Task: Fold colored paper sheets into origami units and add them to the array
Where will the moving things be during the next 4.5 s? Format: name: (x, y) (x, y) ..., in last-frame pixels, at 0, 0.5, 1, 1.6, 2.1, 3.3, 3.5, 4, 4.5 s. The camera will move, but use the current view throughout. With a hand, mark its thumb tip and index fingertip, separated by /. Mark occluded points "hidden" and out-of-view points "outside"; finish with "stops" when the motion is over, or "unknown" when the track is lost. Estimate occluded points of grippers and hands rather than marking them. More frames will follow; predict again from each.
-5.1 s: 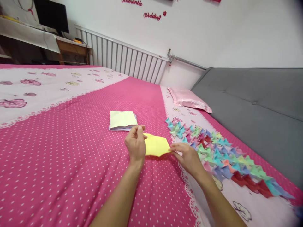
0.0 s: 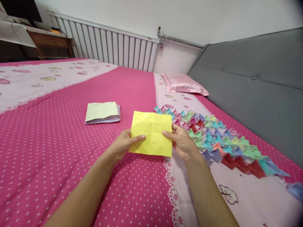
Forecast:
bright yellow paper sheet: (151, 133) (153, 131) (154, 139) (152, 138) (152, 153) (156, 146) (160, 143) (165, 125) (140, 139)
left hand: (146, 136)/(149, 132) (144, 133)/(147, 130) (134, 129)/(143, 136) (149, 139)/(148, 134) (154, 156)/(159, 151) (154, 154)/(160, 152) (155, 156)/(160, 155) (155, 151)/(162, 154) (137, 129)/(146, 130)
right hand: (163, 131)/(163, 123) (162, 133)/(161, 127) (166, 134)/(169, 133) (161, 130)/(162, 126) (156, 135)/(156, 130) (161, 126)/(157, 125) (165, 124)/(162, 124) (176, 119)/(172, 116) (140, 154)/(132, 153)

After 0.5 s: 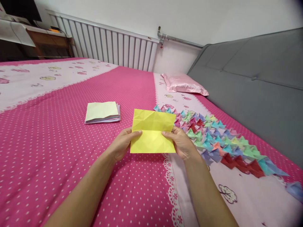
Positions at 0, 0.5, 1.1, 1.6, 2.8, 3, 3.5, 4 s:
bright yellow paper sheet: (152, 131) (153, 139) (152, 138) (151, 153) (156, 145) (160, 142) (165, 125) (140, 139)
left hand: (144, 133)/(147, 130) (134, 129)/(143, 135) (149, 139)/(148, 134) (154, 156)/(159, 151) (154, 154)/(160, 152) (154, 156)/(160, 155) (155, 150)/(162, 153) (137, 129)/(146, 130)
right hand: (162, 133)/(161, 126) (166, 133)/(169, 133) (161, 130)/(162, 125) (156, 135)/(156, 129) (161, 126)/(157, 125) (165, 123)/(162, 124) (175, 119)/(172, 116) (140, 153)/(132, 153)

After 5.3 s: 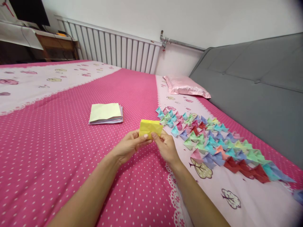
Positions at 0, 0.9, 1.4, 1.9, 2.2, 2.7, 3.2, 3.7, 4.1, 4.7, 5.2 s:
bright yellow paper sheet: (151, 129) (151, 130) (152, 130) (156, 138) (156, 140) (151, 140) (151, 142) (150, 141) (153, 137) (154, 132) (152, 135)
left hand: (149, 136)/(154, 131) (151, 136)/(155, 134) (150, 136)/(155, 132) (155, 141)/(159, 145) (156, 143)/(158, 149) (151, 134)/(148, 137) (151, 135)/(149, 137) (146, 130)/(147, 139) (150, 133)/(151, 135) (148, 131)/(148, 138) (143, 128)/(146, 134)
right hand: (153, 133)/(147, 130) (152, 134)/(159, 129) (153, 133)/(149, 132) (152, 136)/(153, 133) (155, 134)/(156, 135) (155, 134)/(155, 133) (152, 135)/(151, 136) (157, 131)/(152, 138) (161, 128)/(156, 132) (165, 126)/(158, 126) (165, 128)/(163, 120)

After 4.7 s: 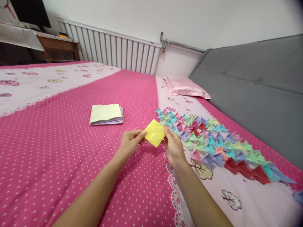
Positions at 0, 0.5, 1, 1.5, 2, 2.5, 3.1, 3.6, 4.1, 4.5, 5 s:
bright yellow paper sheet: (154, 133) (153, 135) (152, 138) (153, 134) (151, 132) (151, 132) (151, 133) (152, 130) (157, 123) (143, 127) (143, 130)
left hand: (148, 132)/(149, 138) (144, 129)/(147, 135) (144, 129)/(146, 136) (147, 130)/(152, 134) (144, 131)/(144, 130) (144, 130)/(144, 129) (141, 127)/(144, 130) (141, 128)/(142, 128) (148, 133)/(146, 142) (139, 126)/(142, 122) (139, 128)/(142, 124)
right hand: (166, 127)/(159, 127) (166, 129)/(163, 121) (159, 135)/(154, 130) (164, 129)/(161, 130) (163, 130)/(165, 128) (164, 130)/(164, 129) (165, 128)/(164, 128) (166, 128)/(166, 127) (168, 127)/(170, 125) (156, 134)/(163, 121) (157, 142)/(150, 134)

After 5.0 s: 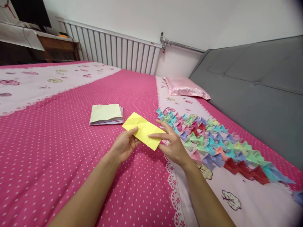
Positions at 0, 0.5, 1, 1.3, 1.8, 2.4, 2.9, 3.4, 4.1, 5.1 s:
bright yellow paper sheet: (143, 131) (144, 126) (145, 126) (146, 126) (148, 128) (146, 126) (142, 124) (143, 125) (152, 130) (153, 128)
left hand: (139, 129)/(142, 124) (145, 131)/(149, 126) (150, 136)/(152, 132) (150, 136)/(153, 131) (153, 138)/(155, 136) (150, 134)/(152, 132) (148, 131)/(148, 129) (148, 132)/(148, 130) (149, 134)/(147, 139) (145, 131)/(151, 127)
right hand: (157, 142)/(150, 134) (154, 137)/(152, 133) (155, 135)/(157, 133) (157, 134)/(160, 129) (154, 135)/(155, 139) (154, 137)/(155, 133) (157, 135)/(159, 131) (161, 131)/(161, 128) (158, 133)/(154, 135) (156, 136)/(154, 131)

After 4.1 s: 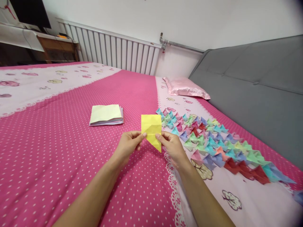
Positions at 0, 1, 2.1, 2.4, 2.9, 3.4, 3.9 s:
left hand: (149, 134)/(147, 139) (145, 131)/(150, 127) (150, 134)/(148, 123) (152, 137)/(152, 139) stops
right hand: (158, 133)/(154, 135) (156, 136)/(153, 131) (155, 135)/(156, 130) (155, 136)/(155, 134) (154, 135)/(153, 133) (163, 130)/(163, 130) (173, 126)/(175, 122)

